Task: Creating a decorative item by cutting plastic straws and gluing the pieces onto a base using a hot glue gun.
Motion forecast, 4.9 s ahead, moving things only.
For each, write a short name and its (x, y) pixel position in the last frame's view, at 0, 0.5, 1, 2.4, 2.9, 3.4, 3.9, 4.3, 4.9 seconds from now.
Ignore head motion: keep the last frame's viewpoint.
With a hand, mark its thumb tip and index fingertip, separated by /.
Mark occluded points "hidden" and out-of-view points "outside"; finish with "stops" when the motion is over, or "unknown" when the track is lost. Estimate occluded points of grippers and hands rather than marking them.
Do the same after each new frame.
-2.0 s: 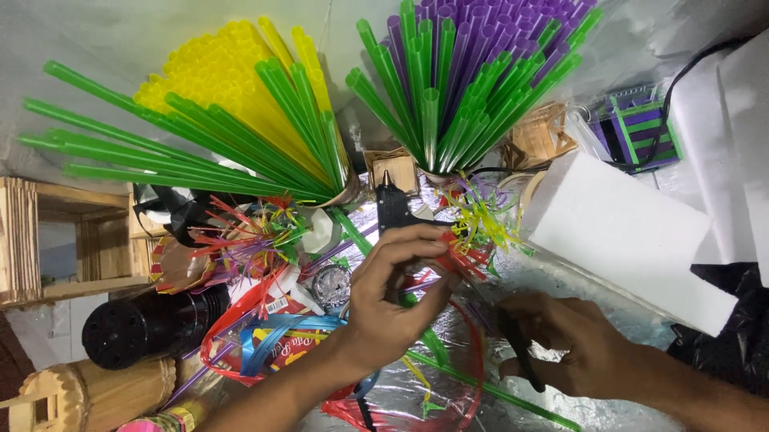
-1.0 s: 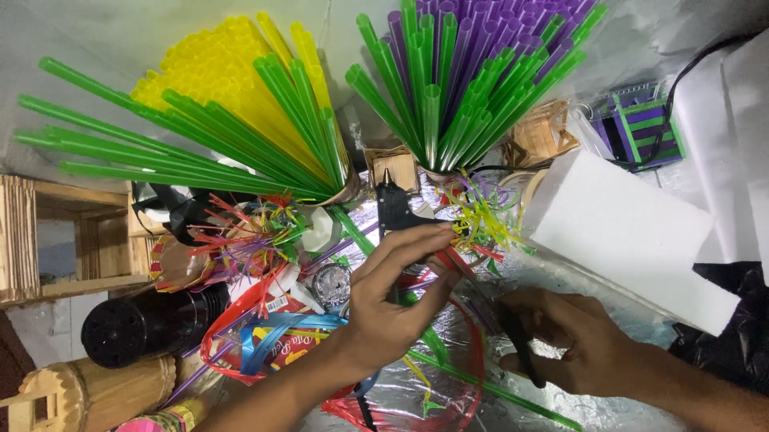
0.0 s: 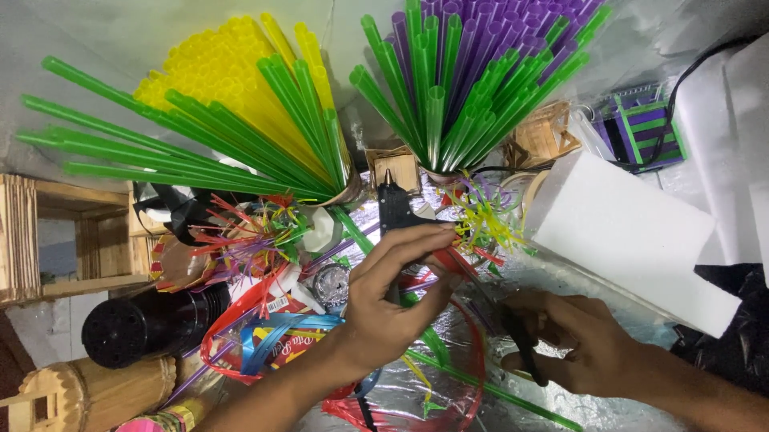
fringed red straw piece: (451, 259) (450, 258) (450, 256) (441, 243) stops
left hand: (455, 274)/(447, 235) (449, 274)/(445, 237) (453, 272)/(446, 238) (444, 267)/(429, 225) (446, 269)/(433, 226) (423, 256)/(420, 229) (419, 251)/(405, 227) (418, 253)/(405, 231) (422, 254)/(407, 234)
right hand: (506, 367)/(505, 304) (505, 365)/(505, 303) (506, 366)/(506, 305) (502, 363)/(506, 304) (503, 361)/(507, 305) (505, 358)/(506, 303) (509, 342)/(508, 299) (504, 356)/(506, 302) (503, 357)/(507, 301)

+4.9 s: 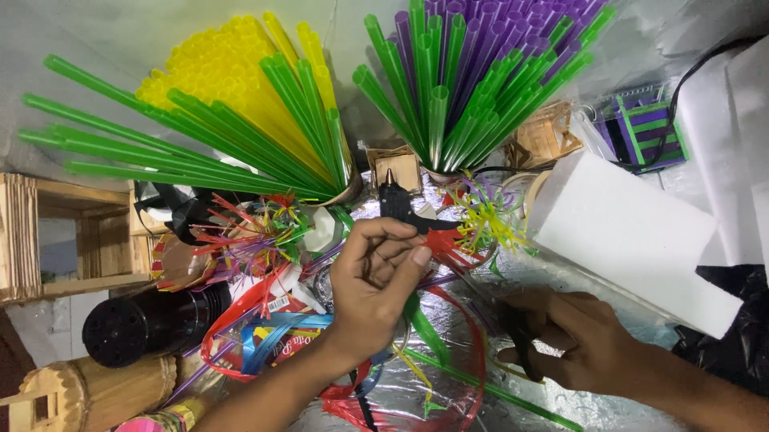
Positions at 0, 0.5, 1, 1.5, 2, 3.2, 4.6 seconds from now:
black-handled scissors: (503, 312) (504, 312) (504, 311) (501, 319) (502, 321) (509, 327) (513, 350)
fringed red straw piece: (442, 245) (444, 246) (443, 247) (436, 238) (434, 237) (438, 240) (468, 303)
left hand: (424, 254)/(409, 234) (425, 258)/(410, 236) (428, 258)/(411, 240) (413, 249)/(395, 236) (413, 247)/(395, 235) (419, 249)/(404, 237) (453, 300)/(465, 286)
right hand: (504, 358)/(509, 301) (505, 359)/(510, 301) (509, 348)/(508, 301) (505, 367)/(508, 307) (508, 372)/(507, 308) (514, 381)/(507, 311) (512, 411)/(479, 322)

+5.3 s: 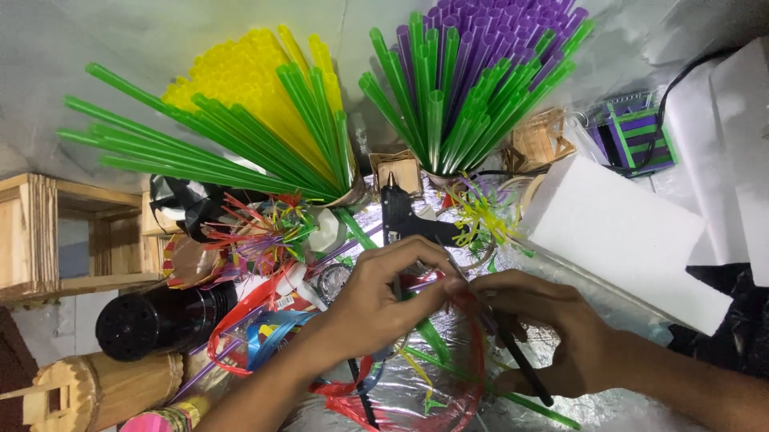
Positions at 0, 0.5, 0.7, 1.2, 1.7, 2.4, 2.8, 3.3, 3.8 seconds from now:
black-handled scissors: (499, 331) (506, 330) (498, 325) (501, 319) (507, 299) (512, 286) (512, 285) (513, 294) (508, 321)
fringed red straw piece: (463, 290) (423, 271) (415, 262) (421, 255) (462, 289) (470, 302) (468, 302) (443, 282) (435, 278)
left hand: (456, 285)/(458, 276) (428, 267)/(430, 256) (424, 270)/(417, 247) (430, 263)/(425, 238) (455, 285)/(469, 268) (479, 304)/(482, 288) (467, 301)/(485, 289) (443, 281)/(452, 274) (421, 263)/(426, 251)
right hand: (496, 388)/(472, 299) (501, 384)/(486, 309) (492, 377)/(479, 307) (489, 365)/(486, 292) (506, 280)/(493, 283) (508, 281)/(500, 299) (486, 318)/(496, 300) (491, 337)/(497, 299) (545, 351)/(512, 305)

